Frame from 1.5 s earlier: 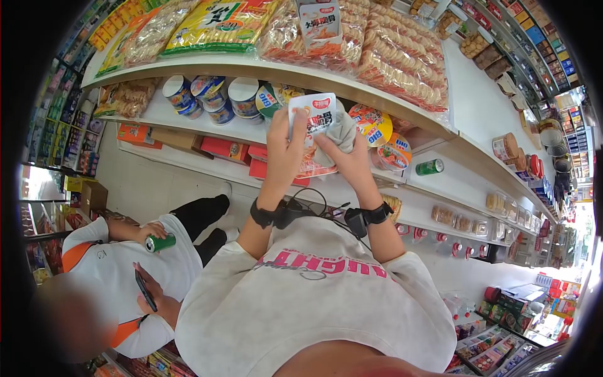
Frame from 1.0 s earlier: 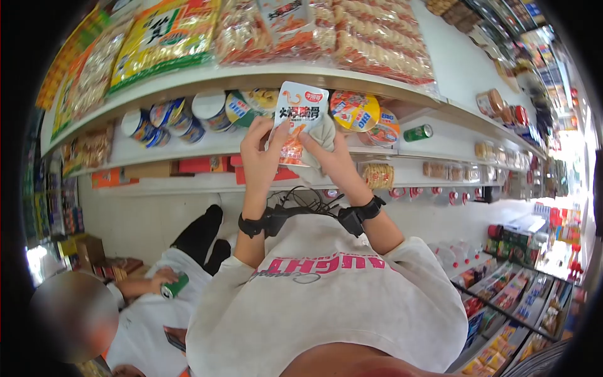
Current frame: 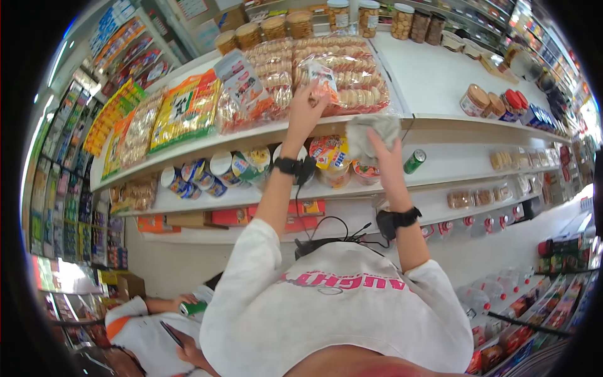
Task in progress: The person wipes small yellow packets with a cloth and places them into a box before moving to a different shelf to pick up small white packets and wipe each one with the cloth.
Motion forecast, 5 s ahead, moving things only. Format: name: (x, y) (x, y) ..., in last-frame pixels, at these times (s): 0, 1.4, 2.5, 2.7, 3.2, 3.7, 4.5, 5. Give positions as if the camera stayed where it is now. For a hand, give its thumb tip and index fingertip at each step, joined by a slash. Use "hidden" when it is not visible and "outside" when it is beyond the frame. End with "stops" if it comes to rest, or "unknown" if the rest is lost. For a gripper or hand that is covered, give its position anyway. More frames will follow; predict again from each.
grey cleaning cloth: (371, 135) (279, 71) (247, 134) (258, 128) (316, 156) (328, 150) (299, 177) (290, 172)
small white and orange snack packet: (251, 92) (246, 88) (240, 121) (255, 126) (289, 154) (318, 149) (266, 163) (258, 161)
left hand: (326, 93)/(316, 78) (235, 91)/(230, 89) (223, 135)/(239, 119) (247, 141)/(270, 127) (270, 150)/(278, 137) (317, 154)/(313, 142) (247, 163)/(263, 160) (249, 176)/(255, 179)
right hand: (372, 131)/(378, 124) (270, 78)/(278, 69) (251, 159)/(240, 133) (254, 141)/(248, 118) (308, 147)/(306, 147) (326, 164)/(319, 141) (292, 179)/(291, 170) (281, 170)/(280, 160)

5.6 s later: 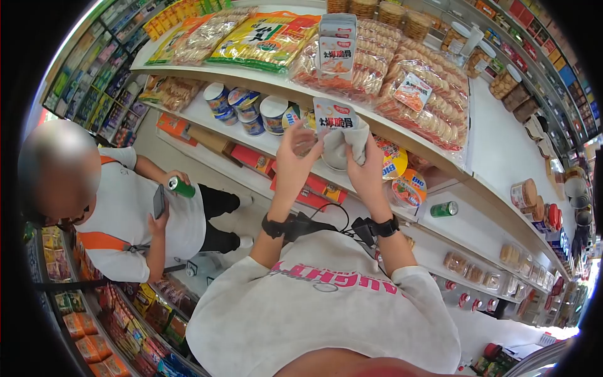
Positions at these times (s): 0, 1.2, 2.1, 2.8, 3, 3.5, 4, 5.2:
grey cleaning cloth: (347, 144) (394, 147) (438, 118) (438, 119) (438, 119) (437, 119) (439, 118) (436, 115)
small white and orange snack packet: (413, 92) (413, 92) (422, 85) (374, 74) (372, 79) (378, 79) (382, 71) (407, 87)
small white and orange snack packet: (334, 123) (400, 107) (415, 92) (409, 92) (409, 101) (413, 100) (412, 91) (372, 96)
left hand: (316, 135)/(311, 123) (381, 120)/(376, 95) (418, 114)/(415, 90) (388, 99)/(380, 84) (386, 109)/(377, 92) (391, 106)/(383, 89) (395, 95)/(385, 77) (336, 93)/(355, 95)
right hand: (343, 149)/(351, 127) (402, 136)/(399, 134) (440, 119)/(452, 114) (440, 123)/(454, 118) unknown

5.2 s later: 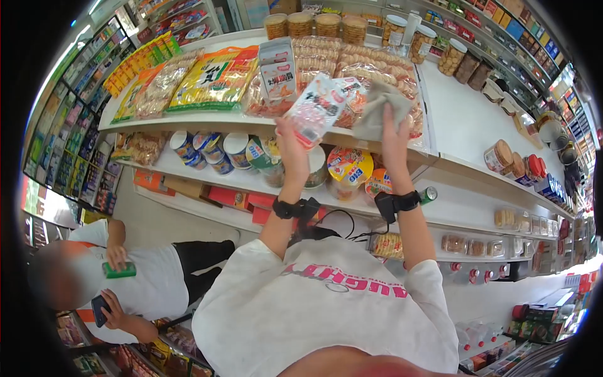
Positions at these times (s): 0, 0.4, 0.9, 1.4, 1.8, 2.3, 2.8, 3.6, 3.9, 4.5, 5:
grey cleaning cloth: (382, 109) (363, 131) (321, 134) (314, 151) (332, 145) (382, 156) (429, 139) (380, 104) (301, 87) (274, 84) (308, 86)
small white and orange snack packet: (315, 110) (333, 120) (307, 127) (299, 126) (312, 115) (369, 124) (401, 106) (403, 95) stops
small white and orange snack packet: (280, 82) (280, 82) (280, 82) (280, 82) (280, 82) (280, 82) (280, 82) (280, 82) (280, 82) (273, 76) (276, 94)
left hand: (281, 117)/(302, 113) (310, 132)/(303, 114) (303, 138)/(318, 132) (283, 124)/(287, 122) (297, 118)/(300, 117) (359, 133)/(359, 121) (398, 132)/(401, 115) (269, 96)/(262, 83) (262, 80)/(254, 66) (265, 79)/(260, 70) (246, 78)/(249, 79)
right hand: (385, 107)/(386, 101) (364, 124)/(365, 118) (319, 145)/(319, 130) (305, 144)/(310, 137) (333, 146)/(340, 137) (382, 150)/(389, 147) (427, 138)/(434, 136) (378, 107)/(386, 94) (300, 98)/(300, 79) (279, 95)/(278, 73) (300, 91)/(307, 85)

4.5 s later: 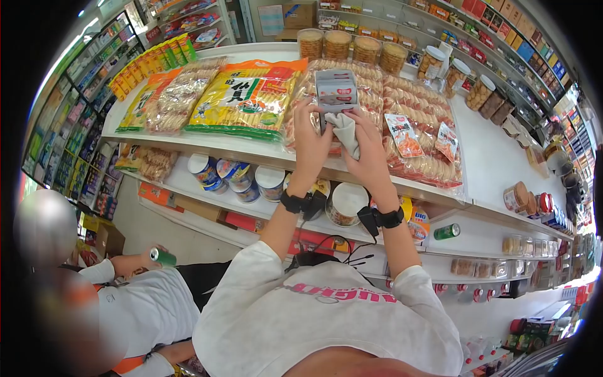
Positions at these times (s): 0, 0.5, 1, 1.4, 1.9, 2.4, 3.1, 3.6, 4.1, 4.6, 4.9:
grey cleaning cloth: (343, 131) (389, 146) (379, 205) (419, 202) (409, 198) (377, 222) (389, 216) (417, 198) (412, 202) (399, 138) (422, 140)
small white and orange snack packet: (403, 135) (403, 135) (403, 135) (403, 135) (403, 135) (403, 135) (403, 135) (403, 135) (403, 135) (377, 151) (357, 163)
small white and orange snack packet: (332, 115) (348, 144) (342, 187) (363, 197) (378, 194) (378, 181) (352, 193) (395, 191) (345, 189) (258, 217) (243, 242)
left hand: (328, 121)/(323, 109) (325, 128)/(326, 128) (331, 167)/(338, 167) (366, 193)/(371, 183) (403, 213)/(393, 186) (354, 200)/(374, 186) (348, 192)/(353, 175) (403, 221)/(404, 197) (345, 208)/(346, 206) (248, 228)/(265, 215) (209, 256)/(247, 213)
right hand: (348, 144)/(350, 119) (384, 153)/(386, 142) (364, 207)/(365, 201) (400, 216)/(403, 200) (406, 203)/(397, 191) (375, 241)/(370, 214) (373, 220)/(372, 209) (408, 208)/(406, 191) (410, 196)/(410, 182) (399, 158)/(406, 140) (417, 149)/(424, 138)

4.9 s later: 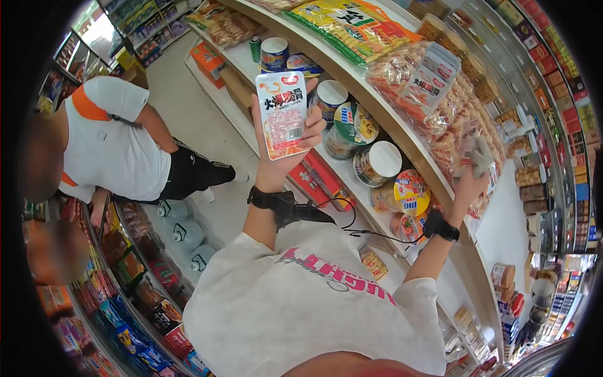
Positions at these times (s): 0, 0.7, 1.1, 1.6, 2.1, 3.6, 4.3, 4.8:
grey cleaning cloth: (476, 157) (411, 138) (492, 163) (493, 160) (498, 178) (386, 140) (376, 97) (402, 84)
small white and orange snack packet: (421, 130) (362, 115) (484, 134) (463, 138) stops
small white and orange snack packet: (490, 180) (490, 180) (490, 180) (490, 180) hidden (357, 125) (347, 80) (366, 43)
small white and orange snack packet: (284, 114) (306, 119) (299, 122) (295, 119) (284, 112) (323, 107) (335, 69) (355, 36)
left hand: (253, 93)/(317, 84) (282, 92)/(335, 103) (274, 95)/(340, 101) (290, 95)/(333, 98) (255, 92)/(305, 84) (309, 107)/(335, 96) (342, 84)/(336, 69) (371, 42)/(358, 25)
right hand: (468, 160)/(478, 158) (395, 136)/(409, 124) (473, 153)/(487, 156) (480, 167)/(499, 162) (490, 177)/(500, 180) (366, 148)/(372, 138) (360, 106)/(377, 88) (387, 90)/(404, 76)

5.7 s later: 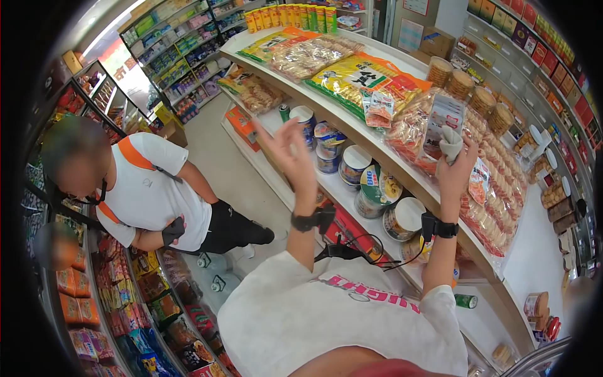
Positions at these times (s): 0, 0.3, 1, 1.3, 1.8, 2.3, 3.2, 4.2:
grey cleaning cloth: (450, 143) (468, 161) (425, 161) (383, 129) (359, 182) (422, 188) (393, 213) (433, 256)
small white and orange snack packet: (437, 135) (433, 150) (340, 167) (340, 172) (345, 158) (398, 197) (393, 185) (415, 220)
left hand: (297, 130)/(260, 119) (305, 153)/(287, 133) (343, 171)/(348, 160) (333, 167)/(346, 161) (320, 157)/(345, 148) (399, 191)/(405, 189) (378, 187)/(394, 183) (426, 230)/(427, 205)
right hand: (447, 153)/(457, 139) (450, 158)/(465, 145) (407, 162)/(431, 138) (371, 142)/(384, 118) (342, 205)/(342, 177) (431, 185)/(419, 180) (382, 232)/(388, 208) (429, 251)/(433, 239)

